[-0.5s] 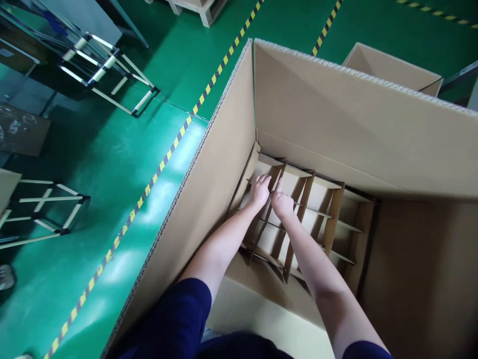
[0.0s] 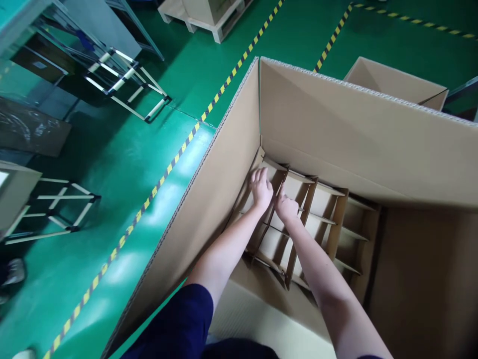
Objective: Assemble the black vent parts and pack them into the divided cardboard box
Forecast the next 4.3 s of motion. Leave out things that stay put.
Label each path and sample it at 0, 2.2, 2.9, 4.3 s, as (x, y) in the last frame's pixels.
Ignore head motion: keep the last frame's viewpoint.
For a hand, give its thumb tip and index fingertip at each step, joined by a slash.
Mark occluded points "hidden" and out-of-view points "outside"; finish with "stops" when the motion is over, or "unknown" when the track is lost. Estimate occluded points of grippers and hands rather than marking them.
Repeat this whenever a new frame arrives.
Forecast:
left hand: (265, 181)/(267, 166) (238, 207)/(237, 192) (234, 215)/(237, 196) (258, 190)/(251, 175)
right hand: (279, 196)/(284, 184) (259, 216)/(251, 217) (245, 248)/(242, 251) (267, 201)/(271, 185)

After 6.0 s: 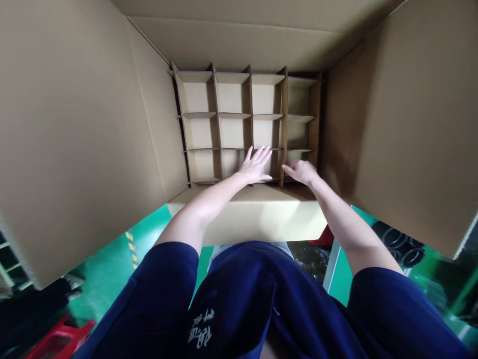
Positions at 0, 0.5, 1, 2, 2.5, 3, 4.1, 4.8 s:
cardboard divider grid: (249, 128) (249, 127) (250, 129) (241, 126) (240, 126) (236, 124) (259, 138) (259, 138)
left hand: (270, 175)/(272, 151) (271, 176)/(272, 151) (267, 161)/(268, 145) (289, 155)/(290, 134) (294, 182)/(292, 185) (300, 180)/(300, 178) (263, 180)/(264, 171) (291, 246)/(293, 242)
right hand: (287, 165)/(293, 171) (283, 167)/(287, 167) (277, 141)/(285, 124) (317, 160)/(317, 162) unknown

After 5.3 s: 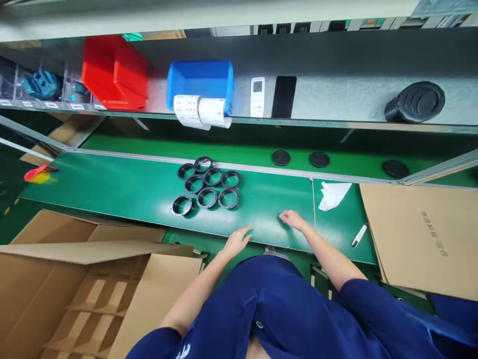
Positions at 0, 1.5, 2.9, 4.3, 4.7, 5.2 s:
round black louvered vent cover: hidden (248, 189) (244, 212) (256, 187) stops
round black louvered vent cover: hidden (310, 157) (310, 157) (301, 149) (255, 170) (238, 209)
black plastic vent ring: (229, 198) hidden hidden (245, 209) hidden hidden
left hand: (249, 236)/(252, 229) (231, 182)/(247, 176) (225, 205)/(249, 198) (242, 202)/(243, 200) (239, 179)/(257, 179) (216, 211)/(237, 195)
right hand: (279, 217)/(278, 220) (258, 196)/(255, 205) (250, 229)/(241, 211) (307, 150)/(308, 157) (262, 186)/(263, 198) (251, 196)/(245, 183)

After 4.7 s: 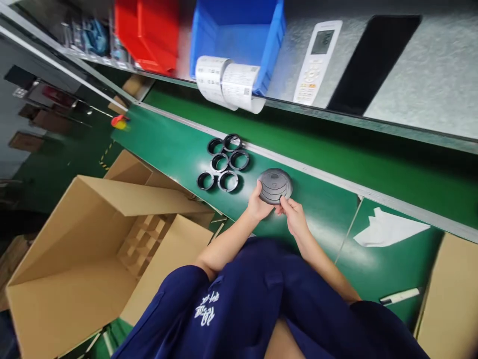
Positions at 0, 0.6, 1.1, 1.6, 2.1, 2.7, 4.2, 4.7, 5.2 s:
round black louvered vent cover: (274, 186) (236, 232) (233, 238) (228, 224) (223, 182) (231, 187) stops
round black louvered vent cover: hidden hidden hidden hidden hidden (383, 191) (468, 171) (275, 241) (247, 258)
left hand: (259, 178)/(281, 183) (223, 210)/(249, 199) (220, 213)/(243, 205) (221, 210)/(238, 207) (206, 210)/(217, 207) (225, 206)/(227, 207) unknown
right hand: (282, 197)/(279, 208) (262, 210)/(260, 192) (256, 212)/(247, 208) (237, 237)/(232, 215) (224, 193)/(225, 172) (237, 182)/(239, 177) (419, 178)/(415, 182) (265, 240)/(254, 246) (264, 233)/(254, 223)

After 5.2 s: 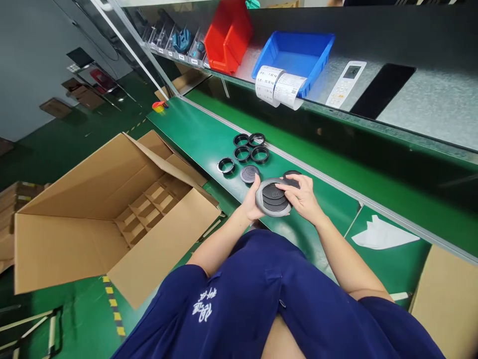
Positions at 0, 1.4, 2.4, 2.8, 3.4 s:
round black louvered vent cover: (249, 175) (249, 175) (249, 175) (248, 172) (261, 177)
round black louvered vent cover: (274, 197) (254, 175) (259, 155) (263, 161) (270, 161)
left hand: (258, 175)/(282, 180) (246, 162)/(265, 168) (230, 175)/(239, 178) (243, 176)/(243, 177) (266, 187)/(261, 176)
right hand: (285, 191)/(275, 187) (277, 172)/(263, 169) (253, 163)/(260, 149) (253, 162)/(258, 153) (300, 201)/(312, 199)

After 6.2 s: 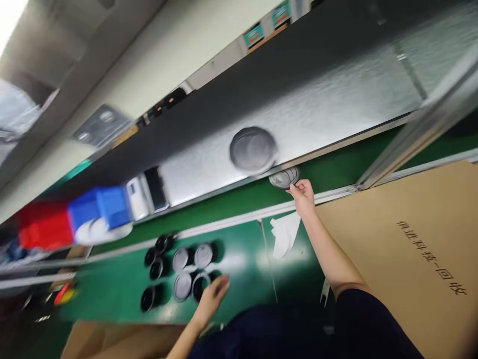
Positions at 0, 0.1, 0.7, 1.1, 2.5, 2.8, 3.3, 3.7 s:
round black louvered vent cover: (284, 177) (259, 200) (178, 348) outside (150, 334) (157, 303) (158, 303) (172, 296)
right hand: (292, 184)/(298, 186) (271, 210)/(278, 207) (157, 343)/(170, 328) outside (156, 353)/(147, 322) (153, 322)/(153, 296) (151, 316)/(154, 298) (183, 273)/(191, 265)

